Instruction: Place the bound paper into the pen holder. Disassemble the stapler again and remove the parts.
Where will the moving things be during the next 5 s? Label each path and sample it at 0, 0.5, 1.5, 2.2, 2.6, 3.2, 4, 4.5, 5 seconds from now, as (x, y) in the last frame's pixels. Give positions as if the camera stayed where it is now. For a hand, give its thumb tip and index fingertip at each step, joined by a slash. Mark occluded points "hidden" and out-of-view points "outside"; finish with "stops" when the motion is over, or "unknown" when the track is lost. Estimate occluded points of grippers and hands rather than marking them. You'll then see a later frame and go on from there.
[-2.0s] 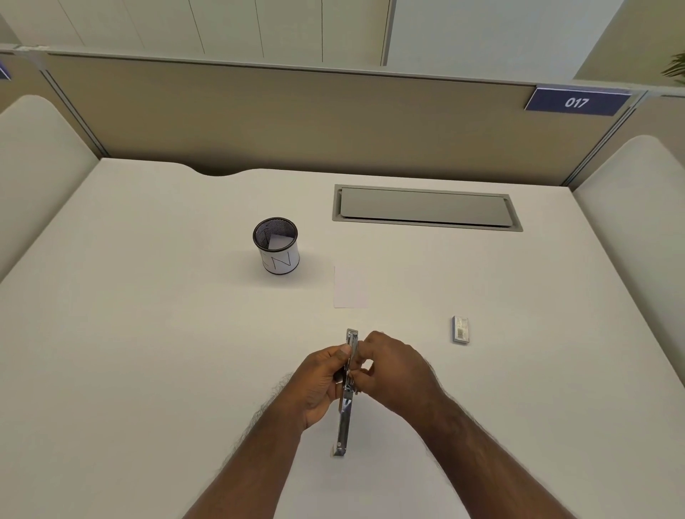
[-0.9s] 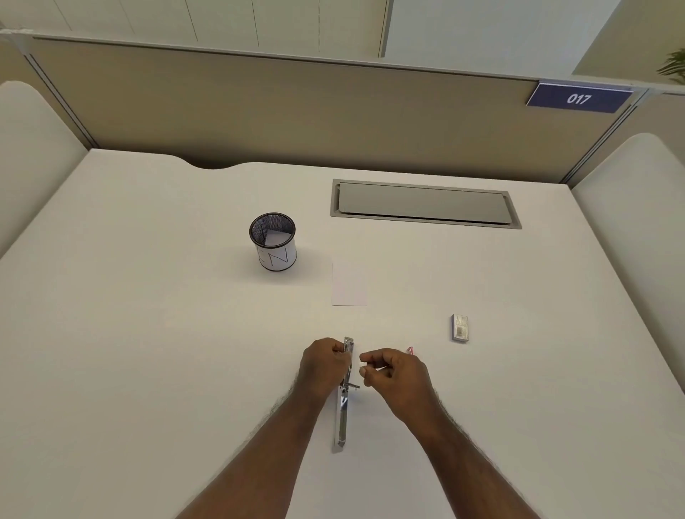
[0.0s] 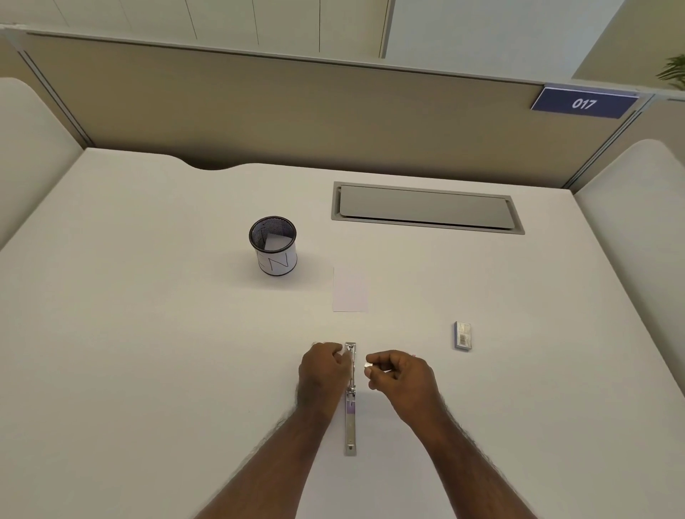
silver metal stapler: (351, 398) (366, 425) stops
small staple box: (462, 336) (462, 336) (462, 336) (462, 336) (462, 336) (471, 337) (438, 364) (407, 350) (400, 336)
short strip of staples: (374, 367) (346, 308) hidden hidden hidden hidden hidden hidden hidden
left hand: (343, 351)/(344, 363) (296, 339)/(290, 310) (284, 321)/(274, 301) (338, 340)/(329, 320) (426, 356)/(417, 322) (466, 342)/(468, 321) (442, 372)/(434, 345) (415, 350)/(404, 333) (405, 336)/(400, 320)
right hand: (368, 370)/(367, 362) (329, 309)/(329, 303) (270, 235)/(272, 237) (396, 325)/(396, 320) (458, 388)/(466, 360) (468, 382)/(484, 356) (453, 375)/(448, 368) (422, 356)/(423, 354) (427, 357)/(418, 345)

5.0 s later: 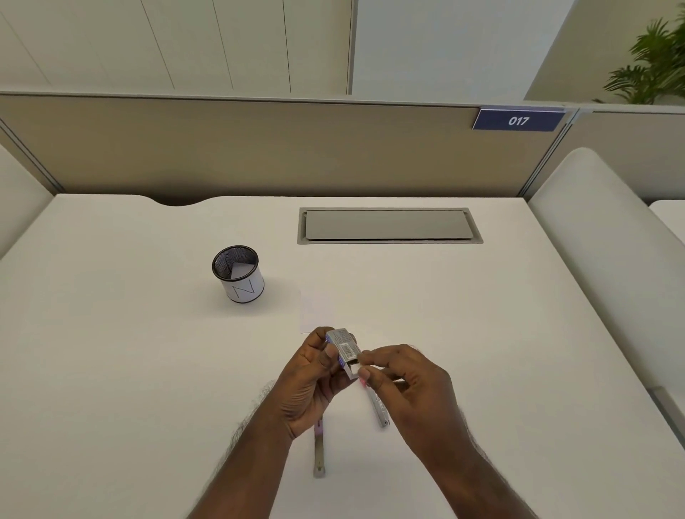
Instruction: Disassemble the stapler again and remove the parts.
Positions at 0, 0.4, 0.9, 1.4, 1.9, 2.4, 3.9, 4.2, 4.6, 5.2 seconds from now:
small staple box: (344, 350) (344, 350) (340, 351) (341, 350) (345, 349) (345, 350) (349, 353) (339, 345) (338, 337) (345, 343)
strip of staples: hidden hidden hidden hidden hidden hidden hidden (374, 362) (358, 392) (352, 400)
left hand: (344, 349)/(346, 335) (341, 347)/(347, 332) (341, 353)/(345, 338) (342, 350)/(345, 338) (345, 348)/(347, 337) (344, 345)/(349, 338) (351, 343)/(352, 343) (340, 337)/(346, 331) (335, 331)/(343, 320) (335, 337)/(349, 319)
right hand: (366, 367)/(358, 357) (366, 369)/(360, 379) (357, 377)/(346, 363) (361, 375)/(351, 368) (364, 381)/(361, 379) (360, 384)/(364, 384) (369, 365)/(379, 371) (383, 365)/(387, 365) (368, 393)/(364, 391) (363, 401)/(362, 399)

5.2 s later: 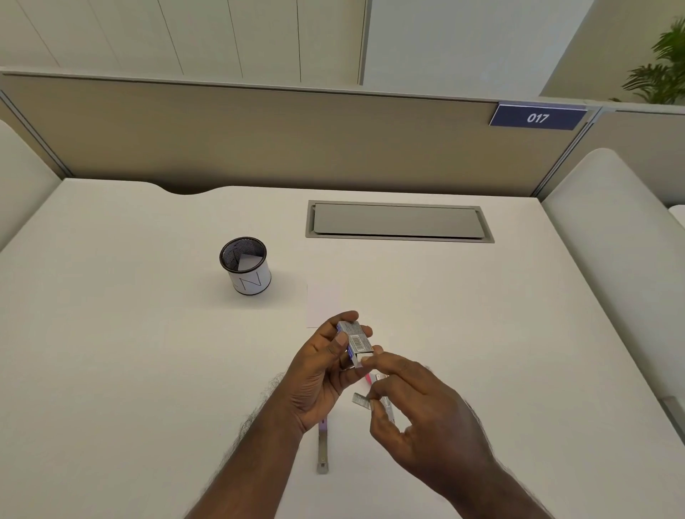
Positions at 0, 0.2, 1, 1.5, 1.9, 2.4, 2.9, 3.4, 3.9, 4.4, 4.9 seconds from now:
silver metal stapler: (323, 437) (323, 437) (323, 437) (323, 437) (323, 437) (323, 437) (323, 437) (323, 437) (323, 437) (310, 355) (311, 392)
small staple box: (355, 341) (358, 343) (373, 347) (403, 354) (427, 356) (429, 351) stops
strip of staples: (362, 401) (362, 406) (358, 428) (420, 414) (435, 417) (443, 402) (379, 372) (332, 385) (343, 384) (349, 384) (350, 382)
left hand: (345, 335)/(359, 317) (348, 335)/(363, 320) (365, 340)/(379, 326) (400, 349)/(400, 337) (427, 345)/(422, 337) (422, 342)/(418, 327) (368, 364)/(376, 359) (328, 380)/(337, 376) (315, 372)/(312, 369) (324, 379)/(320, 375) (334, 376)/(320, 375)
right hand: (373, 402)/(373, 400) (374, 404)/(374, 404) (365, 434)/(370, 442) (428, 426)/(431, 424) (444, 429)/(443, 426) (453, 412)/(449, 410) (384, 377)/(388, 383) (332, 385)/(331, 387) (341, 391)/(342, 386) (349, 390)/(350, 384) (350, 390)/(350, 384)

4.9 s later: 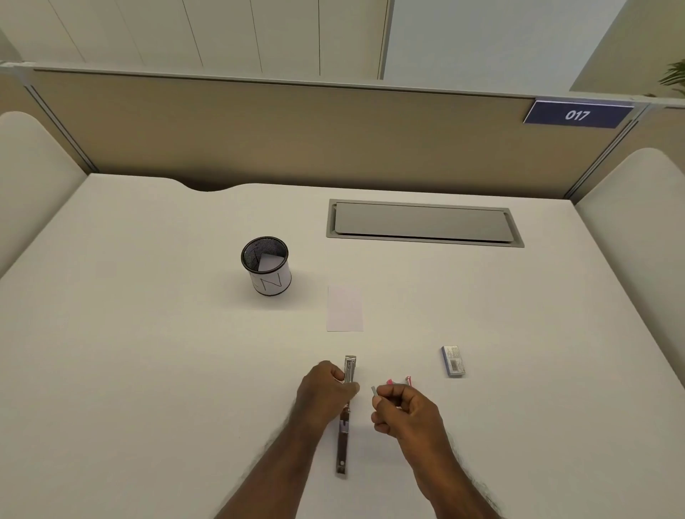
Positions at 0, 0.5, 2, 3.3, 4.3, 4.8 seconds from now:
silver metal stapler: (346, 414) (335, 398) (359, 415) (360, 405) (363, 406) (332, 376)
left hand: (356, 384)/(341, 382) (334, 358)/(347, 356) (358, 381)/(380, 376) (356, 368)/(373, 362) (357, 369)/(372, 366) (320, 351)/(328, 344)
right hand: (374, 400)/(375, 394) (367, 385)/(368, 380) (358, 378)/(352, 376) (367, 390)/(368, 385) (374, 375)/(372, 366) (363, 424)/(369, 407)

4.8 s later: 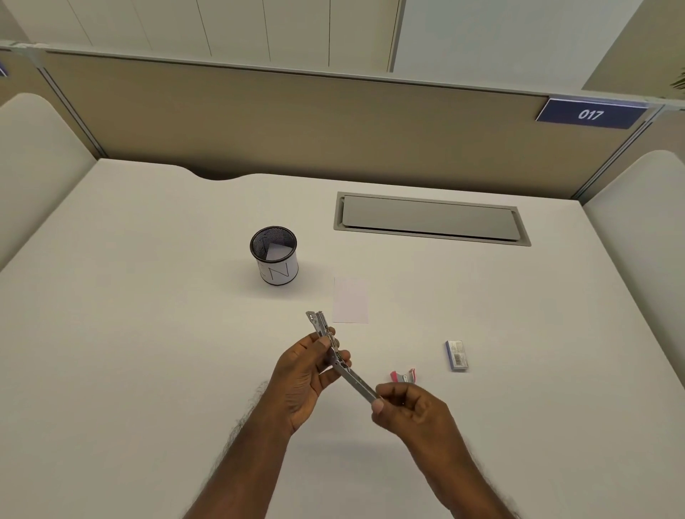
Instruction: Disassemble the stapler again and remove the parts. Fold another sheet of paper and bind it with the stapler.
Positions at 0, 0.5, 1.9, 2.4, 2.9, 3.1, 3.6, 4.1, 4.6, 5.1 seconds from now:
silver metal stapler: (340, 364) (350, 368) (363, 376) (357, 389) (349, 388) (350, 386) (352, 394) stops
small sheet of pale paper: (350, 300) (350, 300) (350, 300) (350, 300) (350, 300) (350, 300) (350, 300) (352, 291) (341, 312) (347, 350)
left hand: (328, 340)/(336, 334) (341, 355)/(352, 347) (364, 371)/(371, 357) (343, 380)/(362, 371) (332, 380)/(334, 396) (334, 366)/(342, 363) (354, 315)/(341, 286) (358, 306)/(350, 295) (332, 322)/(349, 325) (334, 332)/(348, 330)
right hand: (369, 412)/(375, 396) (384, 364)/(383, 344) (360, 367)/(351, 363) (344, 387)/(357, 382) (342, 388)/(357, 377) (337, 388)/(357, 377) (319, 386)/(347, 348) (320, 371)/(340, 362) (365, 326)/(369, 321) (376, 336)/(375, 337)

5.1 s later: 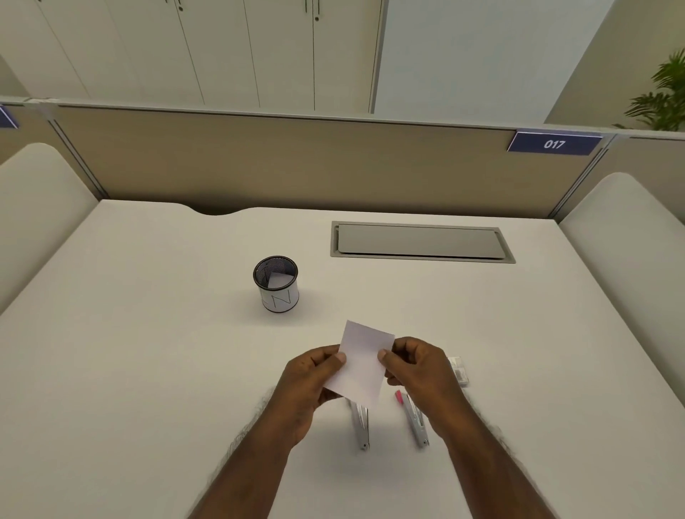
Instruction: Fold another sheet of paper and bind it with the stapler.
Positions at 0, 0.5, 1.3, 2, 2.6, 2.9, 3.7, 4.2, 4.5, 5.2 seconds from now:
silver metal stapler: (362, 423) (362, 423) (362, 423) (362, 423) (362, 423) (362, 423) (359, 400) (368, 378) (368, 384) (361, 397)
small sheet of pale paper: (361, 362) (367, 373) (362, 370) (362, 379) (364, 381) (356, 372) (318, 371) (325, 372) (331, 379) (344, 394)
left hand: (341, 352)/(354, 350) (337, 341)/(356, 352) (350, 361)/(352, 339) (355, 355)/(359, 356) (351, 362)/(354, 356) (346, 374)/(348, 378) (304, 367)/(307, 360) (313, 362)/(319, 357) (319, 365)/(325, 360) (334, 374)/(343, 373)
right hand: (380, 354)/(380, 354) (400, 367)/(377, 359) (376, 356)/(373, 354) (376, 369)/(374, 366) (374, 370)/(376, 376) (374, 363)/(370, 372) (350, 408)/(358, 390) (359, 384)/(355, 377) (357, 388)/(356, 386) (345, 395)/(348, 400)

